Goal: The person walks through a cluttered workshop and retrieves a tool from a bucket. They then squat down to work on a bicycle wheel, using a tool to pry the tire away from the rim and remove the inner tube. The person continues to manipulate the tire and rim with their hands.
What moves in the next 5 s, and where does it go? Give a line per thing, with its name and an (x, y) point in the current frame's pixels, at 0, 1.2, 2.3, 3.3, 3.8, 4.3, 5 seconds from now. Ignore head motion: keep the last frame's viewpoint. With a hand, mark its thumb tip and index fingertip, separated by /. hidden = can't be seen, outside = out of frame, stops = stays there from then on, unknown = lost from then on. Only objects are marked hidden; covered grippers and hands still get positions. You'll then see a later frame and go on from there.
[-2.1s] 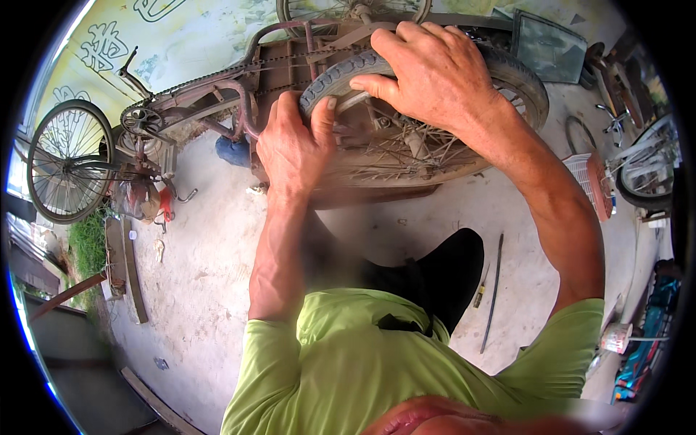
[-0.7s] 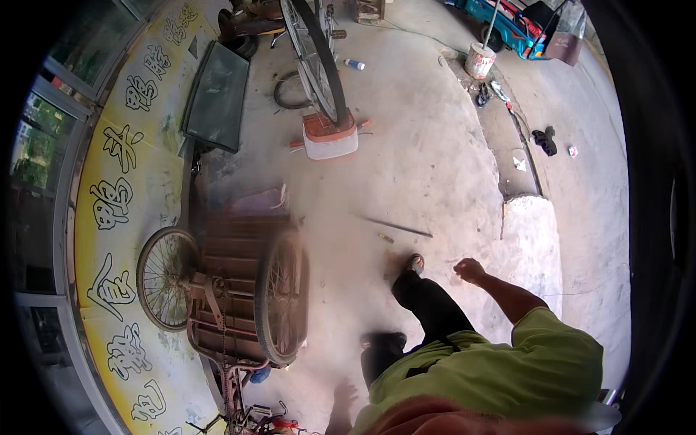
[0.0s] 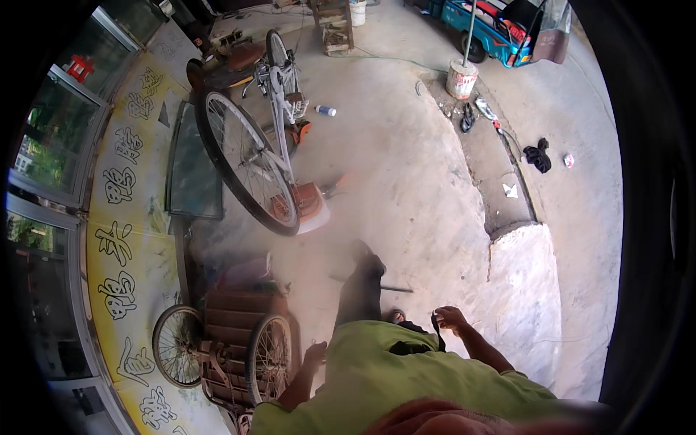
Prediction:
left hand: (325, 344)/(326, 347) (292, 199)/(292, 208) (332, 62)/(333, 65) (328, 19)/(325, 20) (327, 22)/(321, 21) (336, 15)/(336, 15) (316, 21)/(314, 20)
right hand: (438, 320)/(436, 314) (434, 97)/(434, 98) (424, 51)/(424, 55) (382, 36)/(383, 37) stops

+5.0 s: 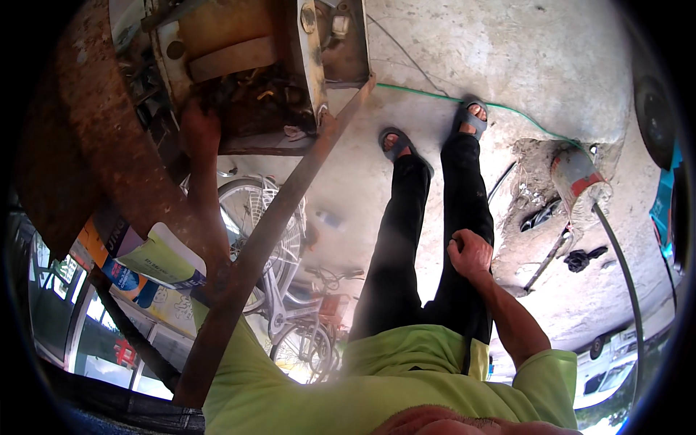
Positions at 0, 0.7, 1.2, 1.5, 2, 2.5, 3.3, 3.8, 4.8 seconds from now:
small dark metal tool: hidden hidden (313, 353) (326, 375) (304, 404) (328, 380) (358, 373) (356, 359) (371, 361)
left hand: (209, 107)/(200, 98) (226, 211)/(227, 203) (307, 353)/(308, 345) (321, 384)/(326, 379) (340, 390)/(341, 385) (478, 360)/(482, 358) (379, 372)/(380, 367) (406, 362)/(410, 360) (359, 359)/(360, 357)
right hand: (455, 243)/(458, 238) (465, 234)/(469, 228) (309, 365)/(300, 350) (325, 372)/(326, 362) (300, 405)/(304, 403) (323, 380)/(326, 379) (357, 375)/(357, 373) (355, 360)/(356, 358) (372, 363)/(372, 360)

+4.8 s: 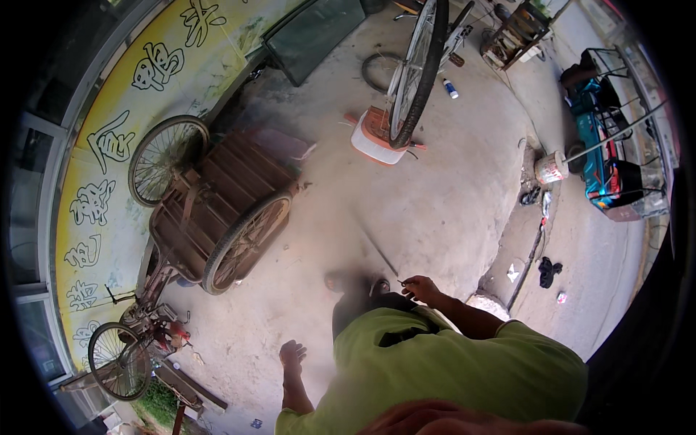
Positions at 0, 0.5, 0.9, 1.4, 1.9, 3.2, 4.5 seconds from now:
small dark metal tool: (402, 283) (457, 285) (515, 235) (595, 187) (440, 316) (616, 259) hidden
left hand: (293, 341)/(294, 340) (297, 290)/(301, 288) (297, 198)/(311, 191) (230, 109)/(270, 85) (310, 328)/(309, 328) (62, 275)/(66, 251) (230, 321)/(227, 318)
right hand: (407, 285)/(403, 284) (458, 289)/(457, 288) (515, 244)/(513, 238) (594, 200)/(590, 189) (440, 322)/(437, 324) (617, 267)/(617, 261) (513, 310)/(511, 309)

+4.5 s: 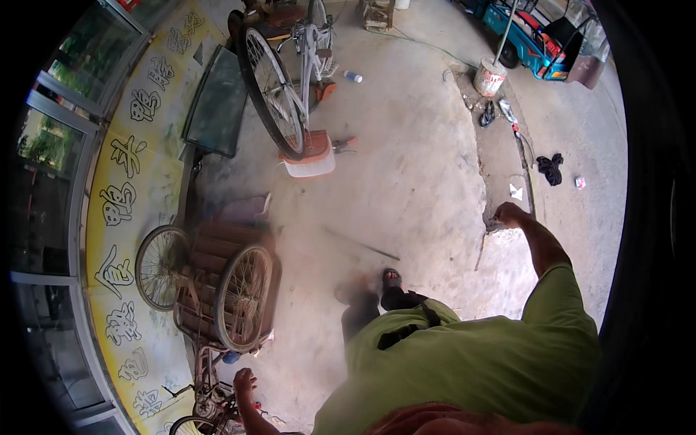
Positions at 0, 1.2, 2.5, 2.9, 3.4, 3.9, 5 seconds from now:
small dark metal tool: hidden (442, 285) (388, 210) (359, 136) hidden hidden (249, 335)
left hand: (250, 370)/(249, 369) (326, 369)/(324, 364) (170, 299)/(166, 278) (47, 227)/(65, 202) (331, 317)/(321, 308) (327, 371)/(325, 368) (235, 360)/(234, 350)
right hand: (500, 222)/(498, 221) (445, 291)/(442, 289) (398, 208)/(392, 206) (367, 150)/(360, 149) (400, 306)/(397, 304) (387, 350)/(384, 346) (250, 332)/(247, 332)

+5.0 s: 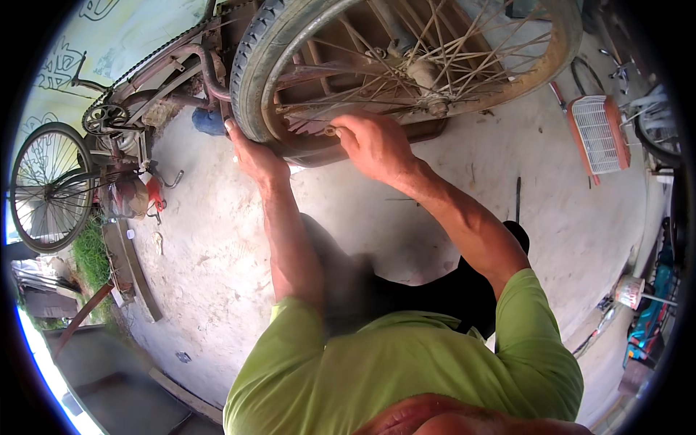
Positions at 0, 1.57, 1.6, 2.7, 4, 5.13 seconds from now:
small dark metal tool: (329, 132) (327, 126) (327, 126) (312, 127) (305, 127) (305, 128)
right hand: (342, 133)/(337, 125) (331, 127)/(330, 125) (331, 127)/(331, 125) (320, 130)/(310, 122) (314, 132)/(309, 123) (314, 134)/(310, 131)

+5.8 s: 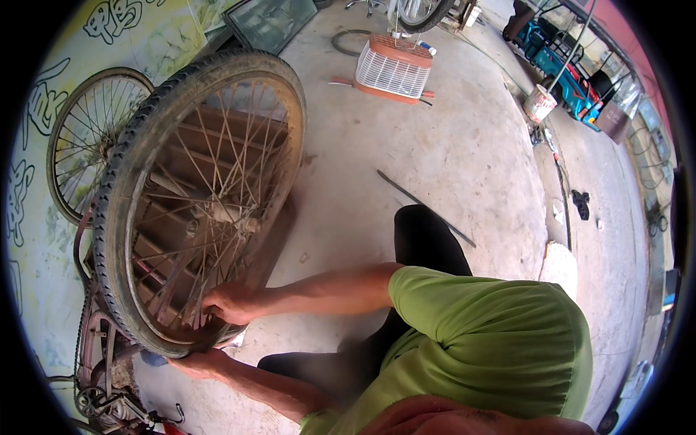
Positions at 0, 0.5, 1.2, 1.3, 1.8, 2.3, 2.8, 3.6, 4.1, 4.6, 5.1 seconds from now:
right hand: (219, 312)/(207, 311) (215, 310)/(203, 309) (220, 309)/(206, 308) (219, 314)/(209, 313) (212, 316)/(205, 314) (216, 316)/(209, 322) (218, 312)/(201, 310) (220, 310)/(214, 307) (225, 311)/(224, 303) (217, 311)/(212, 310) (217, 306)/(212, 306)

